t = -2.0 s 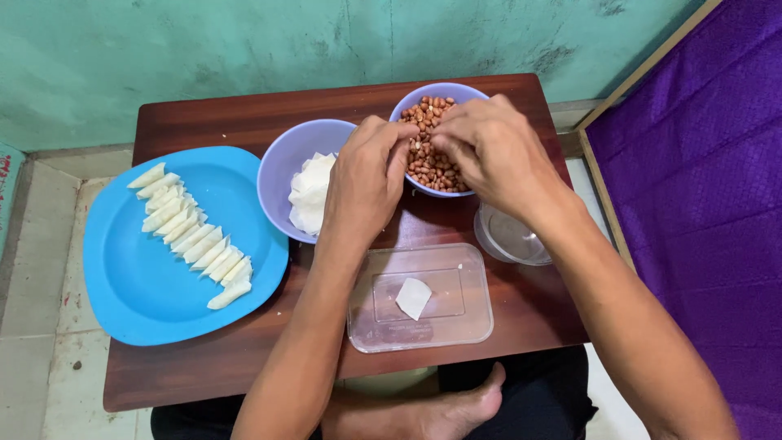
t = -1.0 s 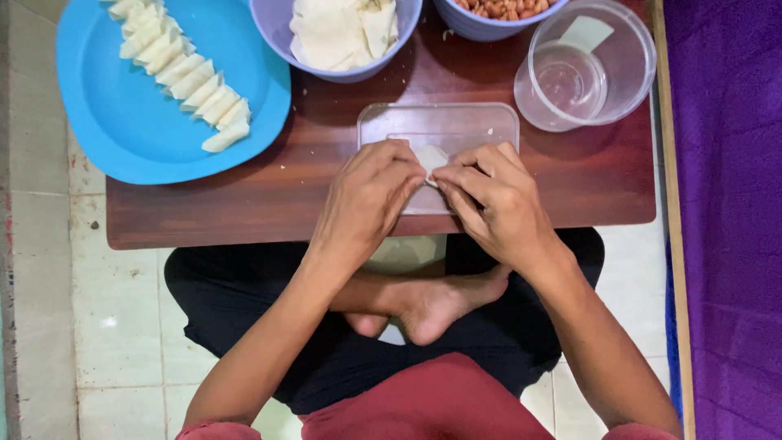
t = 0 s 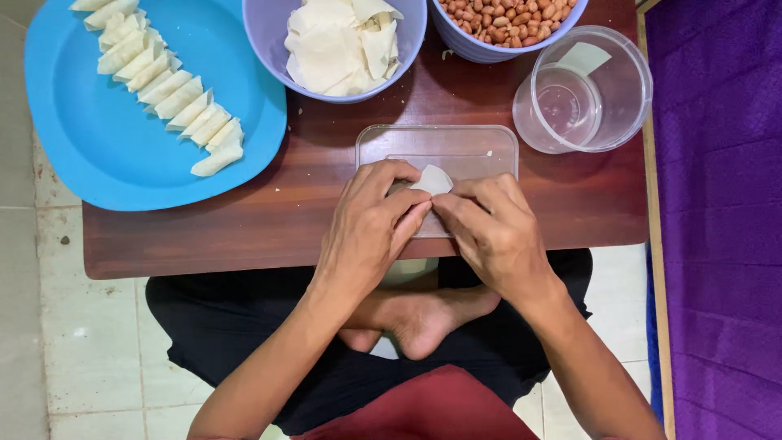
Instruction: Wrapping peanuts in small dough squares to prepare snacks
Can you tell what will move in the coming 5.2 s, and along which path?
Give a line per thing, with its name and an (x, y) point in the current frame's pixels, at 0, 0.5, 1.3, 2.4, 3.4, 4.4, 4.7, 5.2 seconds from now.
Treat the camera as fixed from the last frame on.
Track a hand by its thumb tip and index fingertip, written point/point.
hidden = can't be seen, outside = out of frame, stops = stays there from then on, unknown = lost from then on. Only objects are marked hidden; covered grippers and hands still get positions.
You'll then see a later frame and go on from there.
small white dough square: (431, 182) (429, 182) (424, 177) (460, 228) (445, 211) (477, 205) (507, 166) (509, 148)
left hand: (428, 205)/(425, 201) (427, 202)/(425, 198) (420, 194)/(419, 191) (461, 236)/(468, 218) (459, 229)/(433, 210) (479, 213)/(477, 207) (509, 171)/(505, 169) (512, 152)/(503, 158)
right hand: (445, 205)/(435, 204) (439, 202)/(435, 196) (432, 194)/(432, 185) (461, 216)/(453, 235) (462, 215)/(440, 213) (492, 205)/(481, 204) (672, 135)/(631, 130) (626, 102)/(572, 122)

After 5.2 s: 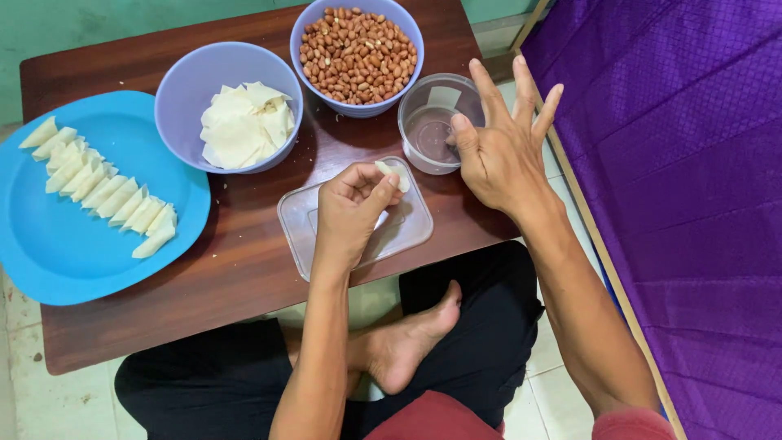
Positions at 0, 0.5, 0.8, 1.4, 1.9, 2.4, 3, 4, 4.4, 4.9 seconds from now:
left hand: (397, 177)/(393, 183) (391, 175)/(389, 178) (390, 176)/(391, 179) (387, 177)/(390, 180) (399, 185)/(402, 189) (404, 191)/(408, 185) (398, 183)/(400, 185) (394, 181)/(401, 181) (400, 186)/(405, 188) (406, 190)/(413, 186)
right hand: (457, 122)/(445, 144) (473, 163)/(430, 156) (424, 201)/(391, 173) (415, 205)/(388, 173) (418, 181)/(409, 163) (410, 180)/(423, 187) (444, 147)/(429, 153) (428, 196)/(401, 175) (435, 187)/(424, 172) (411, 185)/(420, 188)

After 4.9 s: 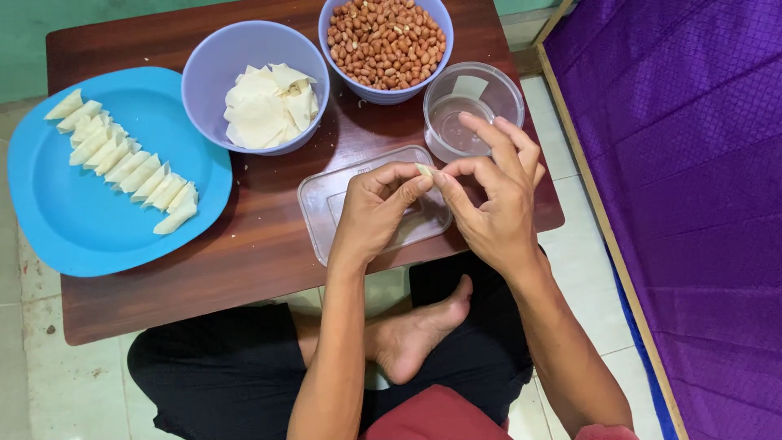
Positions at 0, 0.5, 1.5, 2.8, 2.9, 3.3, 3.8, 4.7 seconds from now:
small white dough square: (426, 172) (427, 175) (434, 213) (166, 283) (142, 277) (69, 172) (93, 166) hidden
left hand: (429, 179)/(436, 175) (434, 180)/(431, 175) (446, 230)/(431, 196) (183, 285)/(180, 273) (159, 280)/(155, 269) (68, 183)/(64, 181) (100, 175)/(97, 176) (133, 151)/(137, 143)
right hand: (436, 174)/(444, 177) (441, 181)/(435, 180) (437, 224)/(433, 218) (181, 278)/(176, 280) (160, 270)/(155, 270) (96, 168)/(71, 151) (118, 165)/(90, 162) (259, 128)/(222, 122)

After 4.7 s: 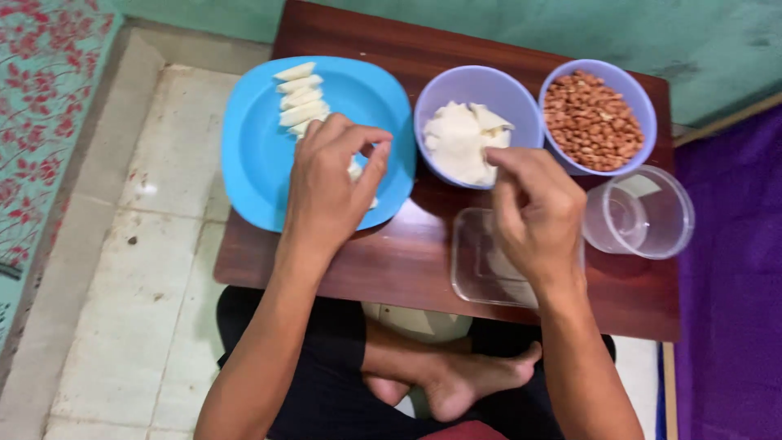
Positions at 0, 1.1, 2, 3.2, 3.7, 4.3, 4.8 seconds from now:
small white dough square: hidden (552, 171) (549, 246) (553, 246) (552, 250) (559, 268) (574, 268)
left hand: (386, 148)/(391, 142) (529, 170)/(527, 161) (531, 250)/(530, 237) (539, 255)/(534, 255) (532, 248)/(530, 250) (532, 252)/(522, 265) (550, 274)/(556, 245)
right hand: (506, 170)/(482, 156) (546, 183)/(562, 155) (531, 252)/(537, 243) (540, 248)/(537, 251) (539, 250)/(537, 248) (549, 253)/(554, 226) (571, 245)/(562, 218)

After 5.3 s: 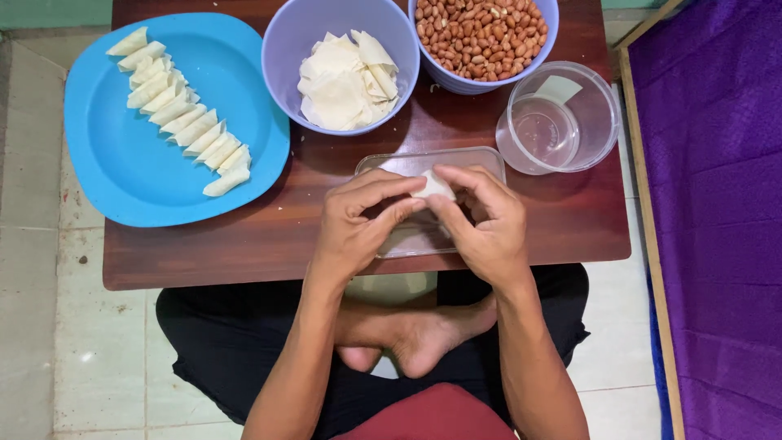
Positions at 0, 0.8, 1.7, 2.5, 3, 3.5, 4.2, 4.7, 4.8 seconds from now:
small white dough square: (434, 188) (430, 196) (424, 220) (420, 202) (429, 200) stops
left hand: (423, 203)/(425, 182) (422, 203)/(423, 189) (414, 191)/(403, 216) (399, 178)/(404, 172) (434, 99)/(454, 77) outside outside (434, 179)/(448, 170) (422, 211)/(430, 202)
right hand: (429, 194)/(437, 167) (440, 195)/(439, 180) (441, 193)/(435, 180) (431, 214)/(428, 209) (523, 110)/(510, 93) (487, 43)/(484, 49) (461, 58)/(465, 54) (478, 152)/(477, 143) (455, 206)/(460, 202)

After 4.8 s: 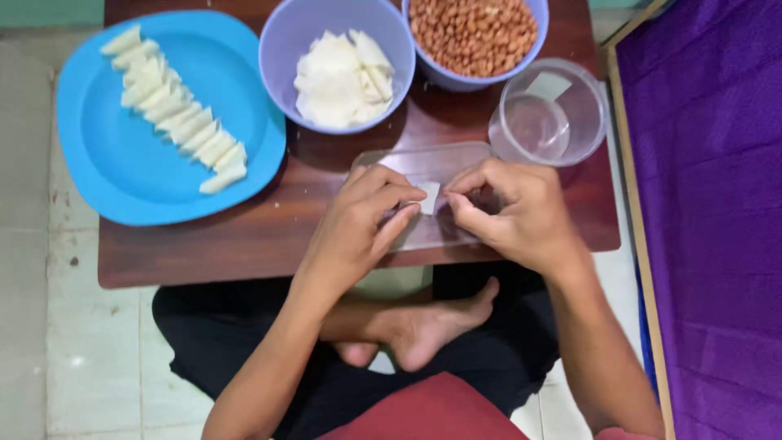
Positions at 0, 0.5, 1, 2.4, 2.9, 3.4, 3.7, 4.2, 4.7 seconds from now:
reddish-brown peanut: (446, 193) (420, 210) (425, 209) hidden hidden hidden hidden hidden hidden
left hand: (417, 206)/(425, 197) (415, 216)/(419, 211) (416, 212)/(420, 207) (414, 216)/(421, 188) (413, 220)/(417, 212) (412, 213)/(410, 212) (413, 209)/(408, 208) (414, 204)/(409, 205) (412, 199)/(409, 200)
right hand: (449, 201)/(453, 196) (426, 208)/(424, 208) (433, 211)/(429, 207) (429, 219)/(422, 213) (424, 218)/(419, 213) (423, 212)/(423, 207) (421, 208)/(423, 205) stops

